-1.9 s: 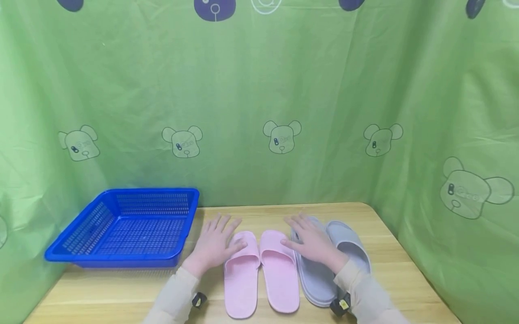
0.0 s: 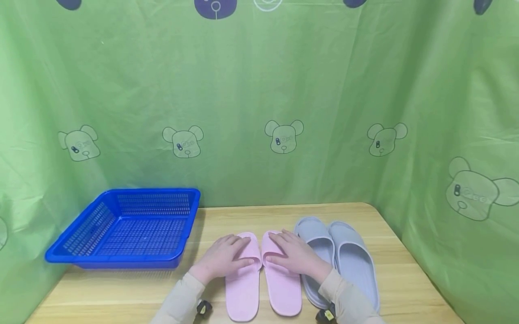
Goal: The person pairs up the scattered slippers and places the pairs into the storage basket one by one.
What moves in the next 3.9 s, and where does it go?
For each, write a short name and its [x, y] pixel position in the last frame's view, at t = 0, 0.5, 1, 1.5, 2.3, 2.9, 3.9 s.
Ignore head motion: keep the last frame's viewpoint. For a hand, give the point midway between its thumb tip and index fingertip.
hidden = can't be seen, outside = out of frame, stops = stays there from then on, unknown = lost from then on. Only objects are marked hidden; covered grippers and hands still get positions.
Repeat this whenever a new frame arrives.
pink slipper: [242, 274] [242, 275] [242, 275] [241, 270] [238, 256] [236, 250] [232, 235]
pink slipper: [282, 272] [282, 272] [282, 273] [281, 267] [281, 250] [282, 246] [283, 234]
left hand: [264, 247] [263, 247] [262, 247] [260, 243] [253, 232] [248, 228] [236, 215]
right hand: [281, 243] [282, 242] [282, 241] [284, 236] [291, 224] [297, 220] [307, 212]

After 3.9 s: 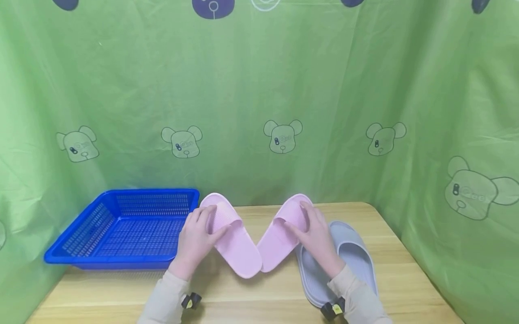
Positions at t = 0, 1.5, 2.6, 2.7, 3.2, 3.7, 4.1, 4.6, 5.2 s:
pink slipper: [231, 235] [223, 221] [225, 217] [226, 216] [231, 218] [235, 220] [238, 223] [241, 224] [253, 218]
pink slipper: [282, 234] [281, 227] [278, 227] [278, 226] [279, 227] [281, 228] [283, 227] [286, 225] [296, 220]
left hand: [235, 215] [222, 206] [225, 204] [227, 204] [232, 206] [237, 209] [240, 211] [243, 213] [254, 216]

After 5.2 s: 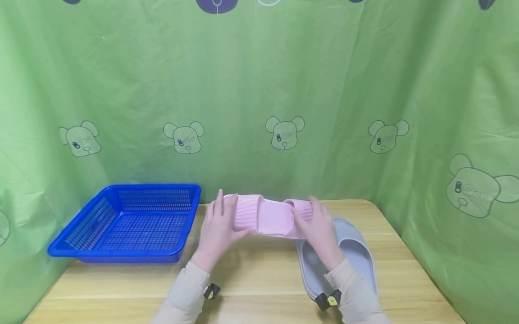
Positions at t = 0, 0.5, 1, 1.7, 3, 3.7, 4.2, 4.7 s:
pink slipper: [297, 217] [297, 217] [297, 217] [295, 215] [287, 212] [285, 215] [284, 215] [281, 217]
right hand: [313, 203] [313, 204] [312, 204] [309, 205] [307, 213] [305, 213] [303, 214] [300, 215]

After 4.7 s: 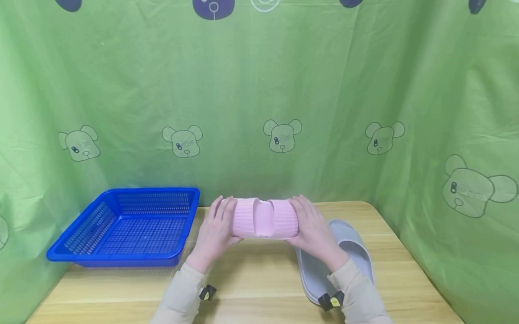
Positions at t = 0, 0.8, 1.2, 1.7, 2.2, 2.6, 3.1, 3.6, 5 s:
pink slipper: [250, 218] [252, 219] [252, 219] [253, 221] [252, 222] [251, 222] [248, 224] [244, 222] [206, 204]
pink slipper: [279, 219] [276, 220] [275, 221] [273, 222] [273, 223] [272, 224] [269, 225] [264, 223] [227, 202]
left hand: [252, 218] [255, 219] [256, 220] [257, 220] [258, 220] [259, 222] [257, 222] [252, 221] [214, 205]
right hand: [299, 217] [296, 219] [295, 221] [294, 223] [293, 223] [292, 224] [289, 224] [287, 222] [269, 231]

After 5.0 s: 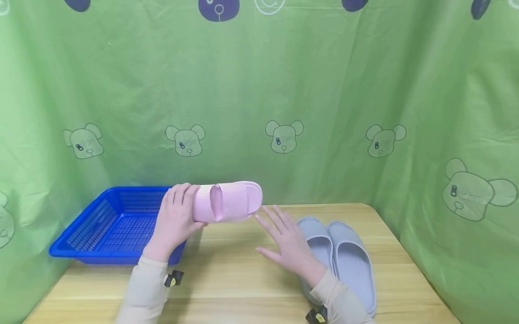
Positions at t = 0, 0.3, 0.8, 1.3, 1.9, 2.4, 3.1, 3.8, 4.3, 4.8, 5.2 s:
pink slipper: [208, 203] [197, 200] [183, 193] [169, 188] [150, 186] [138, 187] [135, 187] [143, 195] [147, 200] [150, 205] [153, 208]
pink slipper: [229, 202] [219, 197] [205, 190] [191, 186] [174, 184] [162, 185] [158, 188] [164, 198] [167, 204] [168, 210] [170, 213]
left hand: [216, 204] [206, 200] [192, 195] [177, 190] [159, 188] [147, 189] [144, 188] [154, 193] [159, 198] [162, 203] [164, 205]
right hand: [270, 230] [263, 236] [249, 246] [228, 255] [206, 263] [192, 263] [184, 263] [183, 264] unknown

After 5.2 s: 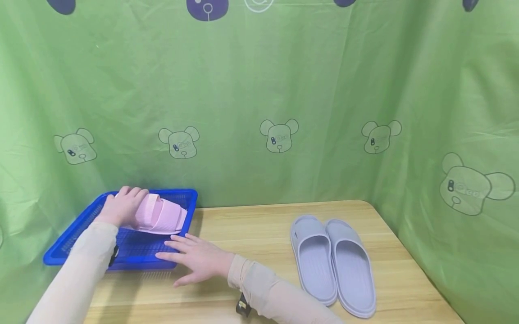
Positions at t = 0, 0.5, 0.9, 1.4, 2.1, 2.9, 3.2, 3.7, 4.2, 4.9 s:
left hand: [159, 209] [161, 209] [165, 199] [156, 185] [142, 184] [140, 186] stops

